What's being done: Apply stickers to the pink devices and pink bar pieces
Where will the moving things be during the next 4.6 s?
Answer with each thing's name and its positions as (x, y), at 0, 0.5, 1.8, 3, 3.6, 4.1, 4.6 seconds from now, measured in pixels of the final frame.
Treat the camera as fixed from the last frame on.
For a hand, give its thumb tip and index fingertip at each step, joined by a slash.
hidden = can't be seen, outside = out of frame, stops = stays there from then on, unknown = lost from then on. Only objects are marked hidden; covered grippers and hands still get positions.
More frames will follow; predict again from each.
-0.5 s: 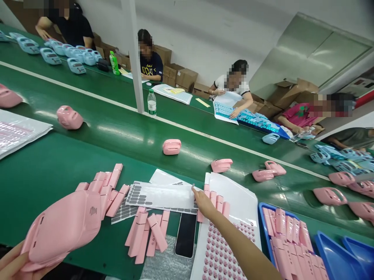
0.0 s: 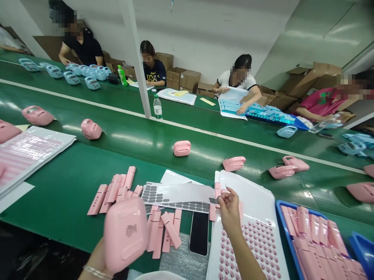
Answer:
gray oval pad sticker: hidden (181, 247) hidden (160, 211) (162, 208) (163, 209) (166, 211)
gray oval pad sticker: hidden (206, 207) hidden (169, 253) stops
right hand: (219, 196)/(224, 186) (191, 239)/(209, 210) (200, 223)/(205, 218) (179, 245)/(177, 252) (176, 244)/(186, 211) (172, 249)/(178, 211) (160, 256)/(177, 206)

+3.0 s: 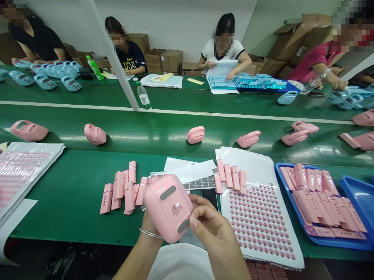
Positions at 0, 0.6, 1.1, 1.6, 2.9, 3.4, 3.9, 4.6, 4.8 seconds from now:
pink device with handle: (168, 206) (170, 206) (171, 209) (174, 211) (163, 138) (166, 134) stops
pink bar piece: (243, 182) (243, 182) (243, 182) (243, 182) (243, 182) (243, 182) (244, 199) (253, 207) (264, 206)
left hand: (167, 189)/(172, 197) (167, 189)/(172, 193) (162, 188)/(178, 186) (166, 190)/(179, 182) (161, 128)/(162, 130) (166, 144)/(162, 137) (216, 209)/(211, 199) (270, 209)/(249, 203) (283, 204)/(259, 198)
right hand: (192, 216)/(191, 222) (188, 216)/(193, 187) (186, 220)/(186, 188) (175, 229)/(183, 184) (212, 205)/(209, 203) (239, 194)/(242, 187) (261, 201)/(251, 199) (276, 184)/(277, 178) (275, 184)/(273, 178)

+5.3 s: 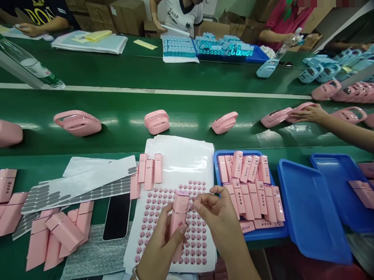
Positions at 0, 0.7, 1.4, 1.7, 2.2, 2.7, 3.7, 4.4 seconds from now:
pink bar piece: (178, 222) (182, 224) (182, 228) (180, 219) (225, 157) (222, 168) stops
left hand: (183, 219)/(175, 205) (187, 226)/(180, 206) (188, 228)/(181, 207) (185, 218)/(178, 203) (162, 166)/(157, 157) (162, 172)/(163, 160) stops
right hand: (197, 198)/(210, 192) (191, 203)/(205, 197) (192, 207)/(206, 201) (185, 201)/(193, 190) (223, 152)/(230, 143) (230, 156)/(242, 150) (256, 170)/(260, 163) (251, 163)/(255, 156)

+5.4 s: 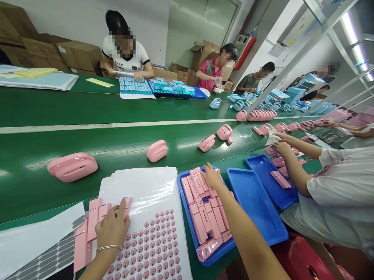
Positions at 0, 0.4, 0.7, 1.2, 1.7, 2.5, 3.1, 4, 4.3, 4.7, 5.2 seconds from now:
pink bar piece: (126, 207) (126, 207) (126, 207) (126, 207) (126, 207) (117, 216) (105, 275) outside outside outside outside
left hand: (124, 213)/(124, 200) (125, 212)/(123, 201) (125, 212)/(122, 201) (126, 212)/(123, 201) (127, 212)/(123, 200) (122, 216)/(112, 203) (108, 263)/(103, 246) (106, 273)/(106, 258) (108, 273)/(108, 257) (115, 271)/(118, 252) outside/(126, 253)
right hand: (201, 172)/(204, 167) (196, 173)/(196, 165) (197, 176)/(201, 169) (201, 175)/(211, 168) (208, 181)/(218, 174) (193, 195)/(196, 183) (195, 215)/(196, 200) (167, 215)/(162, 208) (166, 213)/(167, 200) (165, 213)/(166, 201) (139, 243)/(157, 228)

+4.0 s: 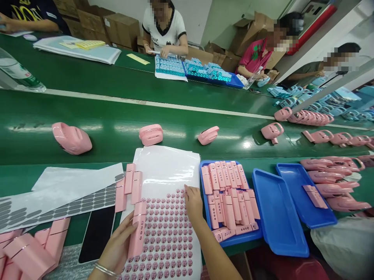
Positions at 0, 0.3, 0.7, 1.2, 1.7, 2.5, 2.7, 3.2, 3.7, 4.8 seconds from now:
pink bar piece: (137, 229) (139, 231) (148, 233) (158, 243) (159, 246) (176, 221) (218, 199) (215, 212) stops
pink bar piece: (137, 187) (137, 187) (137, 187) (137, 187) (137, 187) (137, 187) (138, 182) (143, 189) (150, 230) (162, 235)
left hand: (139, 220)/(138, 210) (141, 221)/(139, 210) (150, 221)/(149, 209) (161, 231)/(157, 211) (162, 235)/(161, 213) (173, 230)/(170, 209) (142, 195)/(137, 185) (144, 194)/(139, 187) (155, 225)/(152, 211) (168, 235)/(164, 216)
right hand: (186, 194)/(183, 186) (186, 191)/(188, 180) (185, 191)/(187, 181) (175, 207)/(189, 200) (169, 214)/(185, 206) (182, 210)/(181, 197) (216, 198)/(216, 190) (179, 192)/(182, 183) (177, 190)/(187, 186) (172, 210)/(185, 205)

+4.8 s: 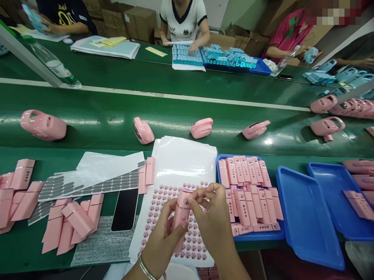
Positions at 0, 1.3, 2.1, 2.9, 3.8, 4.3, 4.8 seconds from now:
pink bar piece: (181, 218) (246, 208) (246, 208) (246, 208) (246, 208) hidden hidden
pink bar piece: (142, 180) (146, 193) (177, 221) (178, 226) (177, 224) (214, 224) (274, 195)
left hand: (187, 218)/(183, 201) (150, 197)/(141, 185) (187, 224)/(175, 205) (189, 228)/(177, 206) (188, 228)/(174, 204) (203, 238)/(198, 213) (171, 172)/(163, 163)
right hand: (191, 196)/(204, 193) (206, 185)/(207, 176) (197, 191)/(209, 185) (188, 200)/(201, 195) (203, 208)/(200, 210) (214, 213)/(214, 202) (266, 197)/(262, 188)

